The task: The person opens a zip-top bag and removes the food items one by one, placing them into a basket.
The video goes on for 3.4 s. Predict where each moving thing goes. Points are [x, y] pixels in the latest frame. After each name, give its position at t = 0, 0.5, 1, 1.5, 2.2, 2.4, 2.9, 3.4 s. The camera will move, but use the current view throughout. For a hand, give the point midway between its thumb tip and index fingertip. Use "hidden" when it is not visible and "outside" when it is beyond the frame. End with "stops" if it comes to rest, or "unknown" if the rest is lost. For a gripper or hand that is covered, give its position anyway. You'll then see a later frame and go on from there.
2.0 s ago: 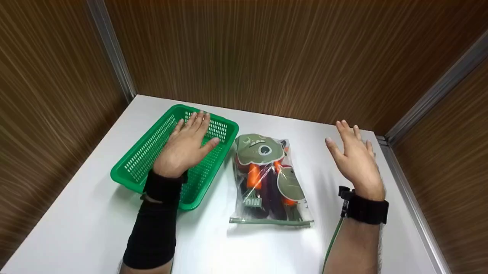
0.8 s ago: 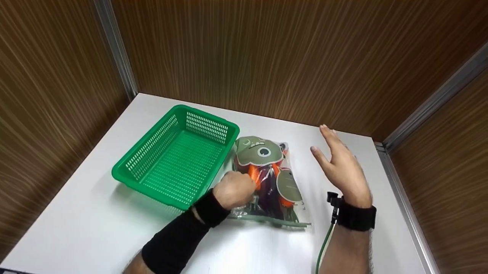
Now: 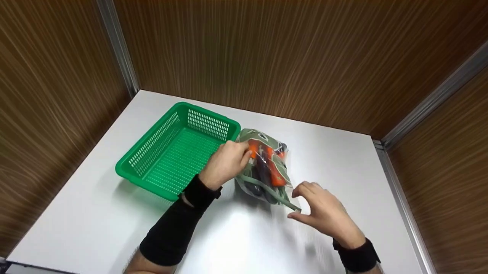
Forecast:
clear printed zip-top bag: [264, 168] [262, 167] [261, 166] [262, 160] [253, 152] [254, 153] [254, 153] [267, 149]
orange carrot with green top: [253, 150] [251, 151] [248, 153] [252, 149] [245, 146] [245, 146] [246, 145] [258, 135]
left hand: [253, 154] [251, 156] [249, 156] [255, 157] [278, 166] [284, 166] [279, 165] [254, 146]
right hand: [296, 201] [305, 193] [307, 190] [303, 172] [292, 167] [292, 169] [296, 166] [321, 155]

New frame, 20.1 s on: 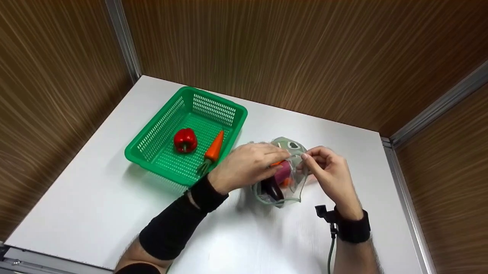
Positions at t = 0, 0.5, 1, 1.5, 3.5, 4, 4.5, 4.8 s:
orange carrot with green top: [277, 163] hidden hidden hidden hidden [274, 169] [277, 169] [281, 172]
left hand: [290, 162] [290, 171] [284, 169] [280, 158] [281, 160] [275, 166] [274, 165] [282, 165]
right hand: [306, 157] [305, 157] [300, 160] [294, 164] [288, 164] [291, 163] [295, 161] [303, 157]

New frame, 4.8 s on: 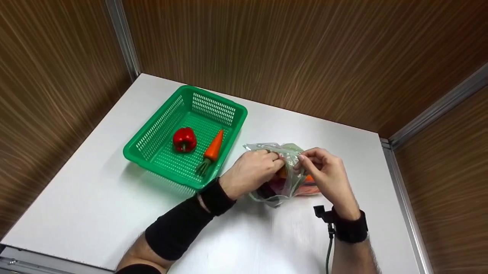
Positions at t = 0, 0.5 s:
orange carrot with green top: [281, 172] [280, 159]
left hand: [282, 165] [272, 157]
right hand: [303, 158] [317, 150]

